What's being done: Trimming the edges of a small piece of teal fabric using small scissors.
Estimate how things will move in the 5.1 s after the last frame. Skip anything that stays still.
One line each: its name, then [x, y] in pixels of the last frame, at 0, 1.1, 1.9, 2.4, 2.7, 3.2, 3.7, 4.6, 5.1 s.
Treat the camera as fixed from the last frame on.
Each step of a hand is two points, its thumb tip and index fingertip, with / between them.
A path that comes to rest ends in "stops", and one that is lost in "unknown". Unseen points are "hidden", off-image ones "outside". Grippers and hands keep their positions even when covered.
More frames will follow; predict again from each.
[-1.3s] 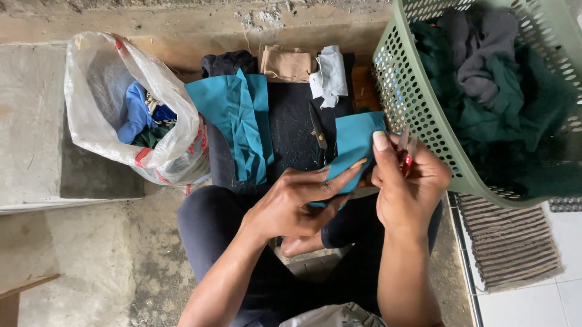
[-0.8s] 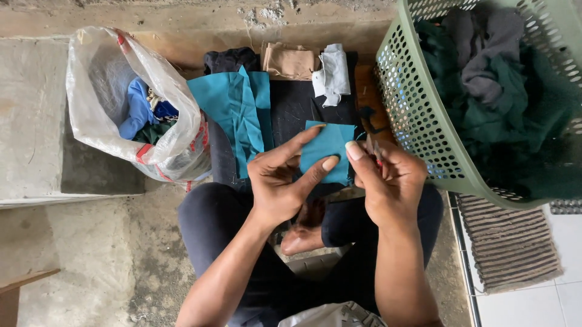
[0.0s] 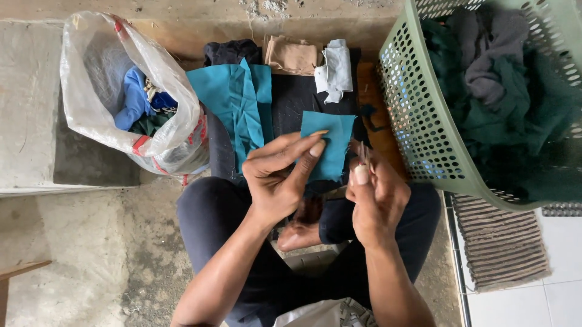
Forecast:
small teal fabric piece: [327, 144] [320, 155] [291, 168] [319, 187] [322, 181] [318, 181] [305, 168] [293, 172] [302, 157]
small red thread snips: [363, 156] [346, 170] [351, 162] [403, 197] [426, 209] [435, 210] [403, 190] [347, 156] [347, 156]
large black-handled scissors: [320, 137] [320, 137] [320, 137] [320, 137] [320, 137] [320, 137] [324, 136] [326, 135] [364, 194]
left hand: [320, 144]/[323, 129] [299, 160]/[323, 144] [312, 200]/[258, 144] [349, 201]/[331, 156] [352, 205]/[331, 155] [345, 208]/[319, 147] [331, 193]/[300, 136] [325, 203]/[292, 139] [333, 188]/[302, 121]
right hand: [360, 167]/[350, 152] [361, 139]/[335, 161] [311, 164]/[318, 153] [347, 196]/[354, 176] [367, 201]/[377, 198] [398, 193]/[396, 195] [351, 137]/[349, 137] [336, 148]/[331, 156] [359, 238]/[354, 213]

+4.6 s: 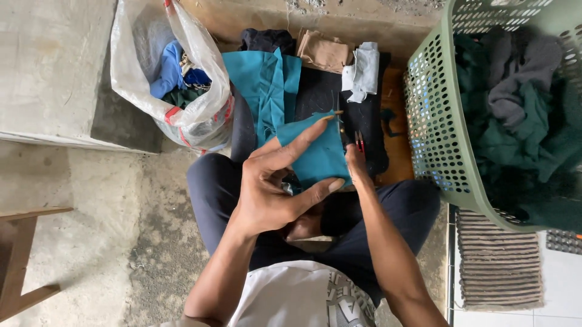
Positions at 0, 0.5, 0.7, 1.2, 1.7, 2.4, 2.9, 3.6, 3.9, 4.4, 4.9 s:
small teal fabric piece: [315, 153] [325, 140] [333, 137] [342, 141] [344, 147] [341, 148] [339, 146] [339, 145] [346, 154] [350, 155] [351, 155]
large black-handled scissors: [343, 132] [372, 185] [377, 218] [372, 229] [369, 230] [370, 231] [371, 231] [369, 232] [371, 231] stops
left hand: [338, 184]/[319, 124] [347, 172]/[330, 109] [355, 171]/[342, 106] [363, 178]/[354, 110] [364, 183]/[357, 116] [361, 183]/[354, 116] [360, 184]/[352, 115] [360, 187]/[349, 112] [367, 195]/[357, 120] [371, 196]/[364, 122] [372, 196]/[364, 124]
right hand: [350, 146]/[344, 153] [360, 226]/[359, 205] [365, 272]/[361, 230] [361, 281]/[349, 235] [352, 274]/[350, 239] [360, 276]/[350, 242] [353, 277]/[350, 244] [354, 280]/[349, 241] [355, 279]/[351, 241] [353, 276]/[350, 241] [352, 270]/[350, 242]

